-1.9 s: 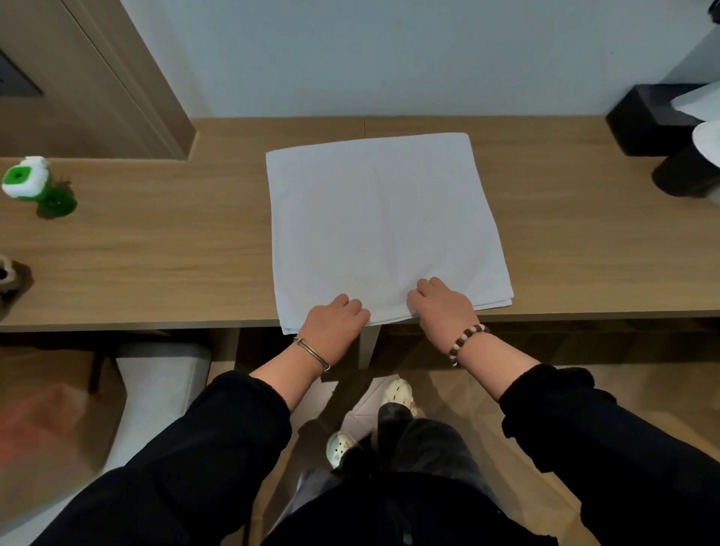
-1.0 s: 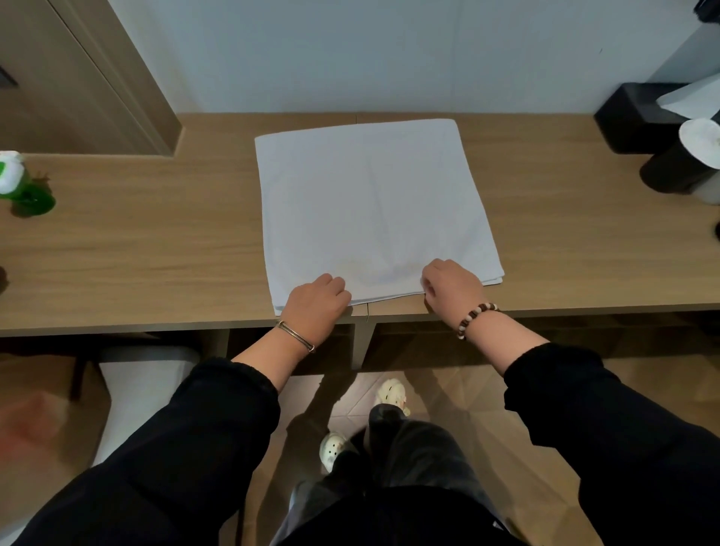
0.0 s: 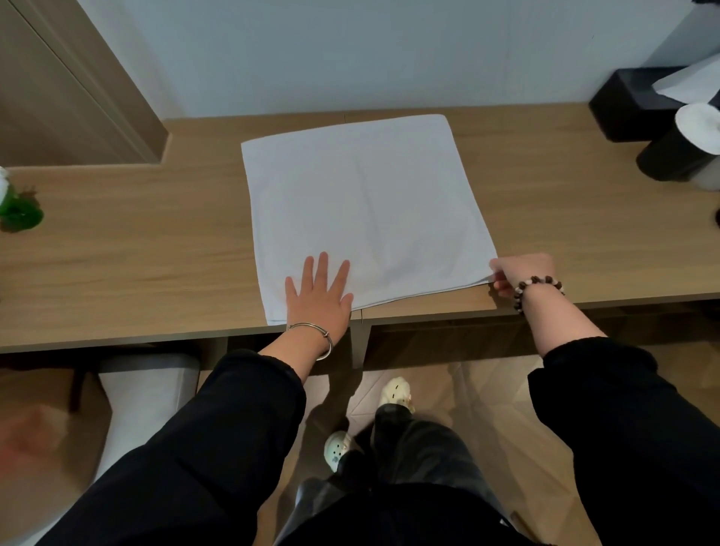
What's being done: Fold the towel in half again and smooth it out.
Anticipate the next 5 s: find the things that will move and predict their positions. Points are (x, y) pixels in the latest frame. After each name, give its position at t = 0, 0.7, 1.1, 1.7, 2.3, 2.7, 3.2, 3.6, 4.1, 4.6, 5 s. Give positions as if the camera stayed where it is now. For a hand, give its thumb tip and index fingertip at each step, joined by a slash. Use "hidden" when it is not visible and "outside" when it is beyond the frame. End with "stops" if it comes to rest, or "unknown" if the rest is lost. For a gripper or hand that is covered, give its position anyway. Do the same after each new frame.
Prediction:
left hand: (346, 289)/(342, 256) (346, 289)/(342, 256) (346, 289)/(342, 256) (329, 314)/(336, 285) (301, 306)/(299, 310) (336, 271)/(329, 239) (322, 202)/(319, 174) (294, 172)/(297, 152) (315, 157)/(318, 132) stops
right hand: (495, 269)/(495, 278) (484, 272)/(496, 270) (483, 269)/(508, 276) (490, 274)/(495, 284) (469, 272)/(487, 234) (409, 252)/(422, 224) (359, 211)/(365, 180) (339, 190)/(353, 165) (353, 154)/(361, 135) (338, 153)/(346, 130) (392, 147)/(409, 129)

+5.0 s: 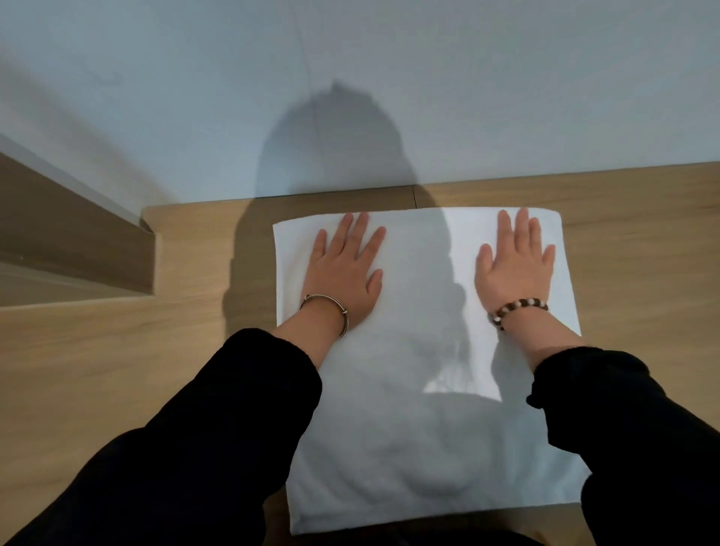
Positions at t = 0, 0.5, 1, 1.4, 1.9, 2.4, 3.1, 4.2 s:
white folded towel: (428, 355) (428, 355) (428, 355) (428, 355) (424, 354) (473, 368) (450, 381) (458, 360)
left hand: (376, 266)/(378, 223) (380, 264)/(383, 221) (343, 259)/(331, 213) (312, 255)/(288, 215) (388, 298)/(393, 263) (412, 293)/(397, 291) (381, 263)/(367, 222) (343, 197)/(348, 196)
right hand: (485, 247)/(505, 214) (441, 253)/(457, 214) (483, 243)/(500, 210) (513, 235)/(542, 211) (454, 316)/(476, 277) (440, 301)/(448, 260) (517, 288)/(531, 253) (564, 227)/(555, 225)

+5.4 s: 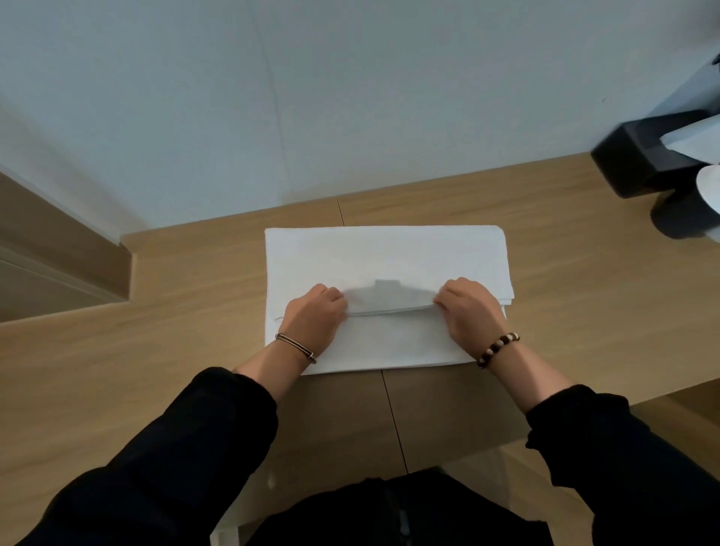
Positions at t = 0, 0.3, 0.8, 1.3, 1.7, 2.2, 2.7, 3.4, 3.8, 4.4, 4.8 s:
white folded towel: (387, 293) (387, 294) (389, 290) (384, 306) (386, 306) (387, 281) (385, 285) (386, 285) (341, 299) (338, 300) (342, 296)
left hand: (336, 312)/(334, 313) (300, 332)/(316, 326) (295, 303)/(300, 309) (304, 350)/(308, 356) (312, 363)/(308, 369) (309, 332)/(310, 337) (309, 340)/(319, 342) (354, 308)/(352, 272) (313, 295)/(304, 284) (336, 293)/(330, 258) (334, 296)/(330, 260)
right hand: (456, 312)/(447, 314) (460, 321)/(451, 321) (473, 294)/(468, 295) (473, 338)/(463, 341) (475, 351)/(462, 348) (473, 333)/(461, 331) (473, 325)/(463, 325) (436, 302)/(441, 270) (410, 312)/(407, 302) (444, 272)/(442, 268) (463, 264)/(451, 273)

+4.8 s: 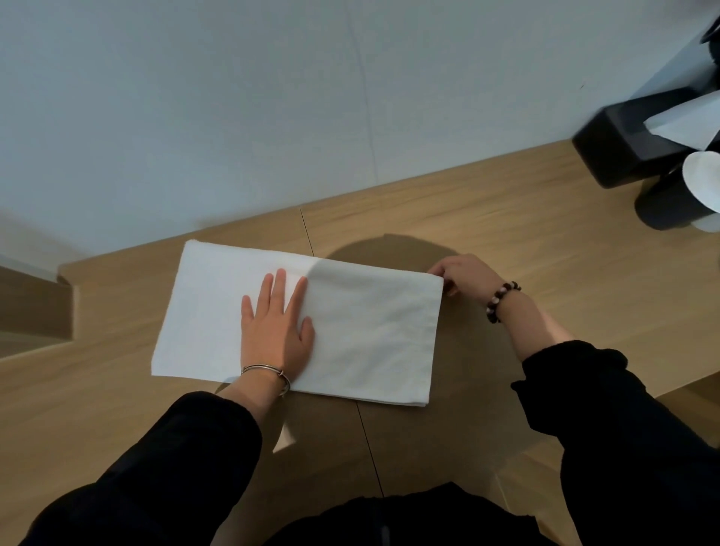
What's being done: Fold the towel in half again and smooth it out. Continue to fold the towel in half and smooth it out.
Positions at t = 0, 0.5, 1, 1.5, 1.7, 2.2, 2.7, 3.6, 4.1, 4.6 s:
white folded towel: (304, 328) (301, 323) (317, 325) (317, 325) (317, 325) (330, 330) (340, 325) (329, 318) stops
left hand: (302, 316)/(296, 278) (304, 316)/(299, 278) (338, 312)/(333, 271) (253, 309)/(241, 272) (279, 322)/(256, 285) (208, 320)/(217, 292) (210, 302)/(224, 298) (282, 317)/(274, 280) (288, 310)/(277, 273) (260, 336)/(246, 298)
right hand: (440, 273)/(426, 284) (419, 249)/(436, 280) (376, 288)/(386, 251) (384, 287)/(391, 251) (353, 276)/(367, 242) (313, 305)/(310, 269) (319, 304)/(312, 268) (310, 308)/(310, 270) (381, 286)/(393, 252) (403, 303)/(407, 267)

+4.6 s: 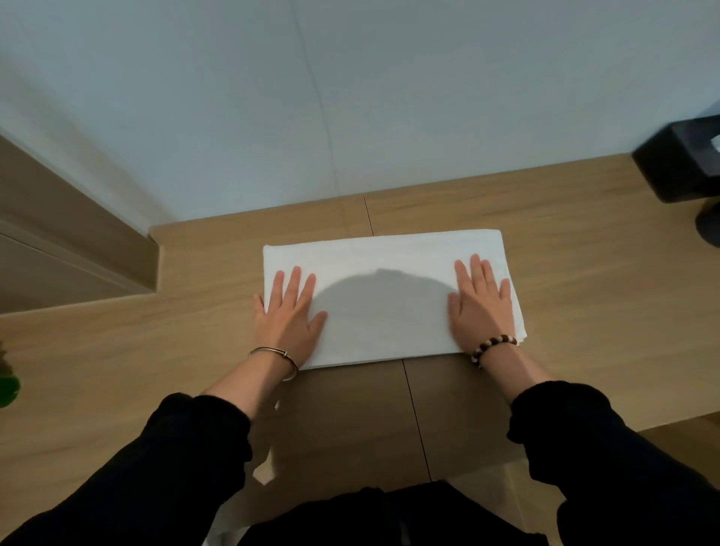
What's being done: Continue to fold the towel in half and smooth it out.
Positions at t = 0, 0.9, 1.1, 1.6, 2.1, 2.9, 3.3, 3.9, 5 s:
white folded towel: (389, 297) (389, 297) (389, 297) (385, 299) (402, 308) outside outside outside outside
left hand: (320, 310)/(309, 274) (329, 265)/(324, 237) (325, 262)/(327, 235) (330, 265)/(324, 246) (316, 288)/(316, 271) outside outside outside outside
right hand: (457, 294)/(462, 261) (461, 250)/(466, 222) (467, 248)/(457, 213) (416, 270)/(419, 236) (422, 265)/(420, 257) outside outside outside outside

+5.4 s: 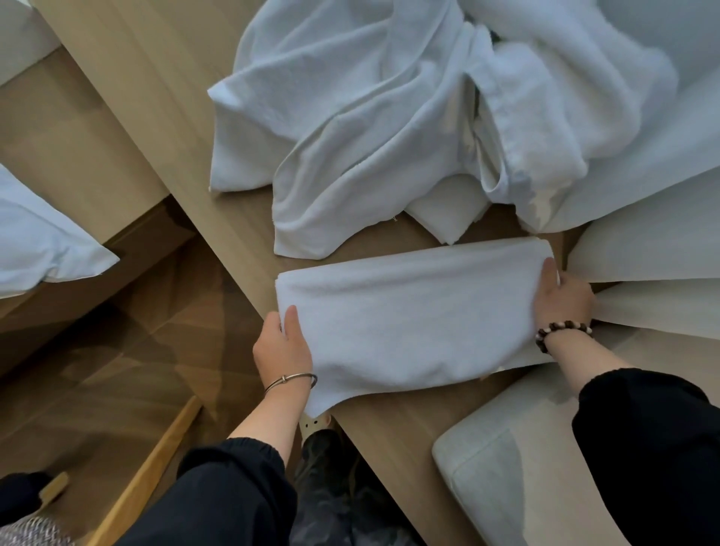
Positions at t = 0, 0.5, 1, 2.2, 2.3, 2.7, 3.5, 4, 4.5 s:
white crumpled towel: (354, 129) (354, 129) (354, 129) (354, 129) (354, 129) (354, 129) (354, 129) (351, 114) (375, 101)
left hand: (287, 307)/(292, 335) (293, 303)/(295, 326) (353, 319)/(356, 275) (360, 323)/(355, 281) (352, 322)/(344, 281) (364, 319)/(359, 262) (339, 91)/(344, 5) (344, 76)/(354, 20) (380, 55)/(378, 49)
right hand: (551, 257)/(540, 289) (553, 257)/(542, 288) (528, 261)/(539, 243) (451, 306)/(455, 267) (484, 296)/(496, 258) (426, 295)/(441, 249) (425, 63)/(468, 3) (419, 43)/(415, 25) outside

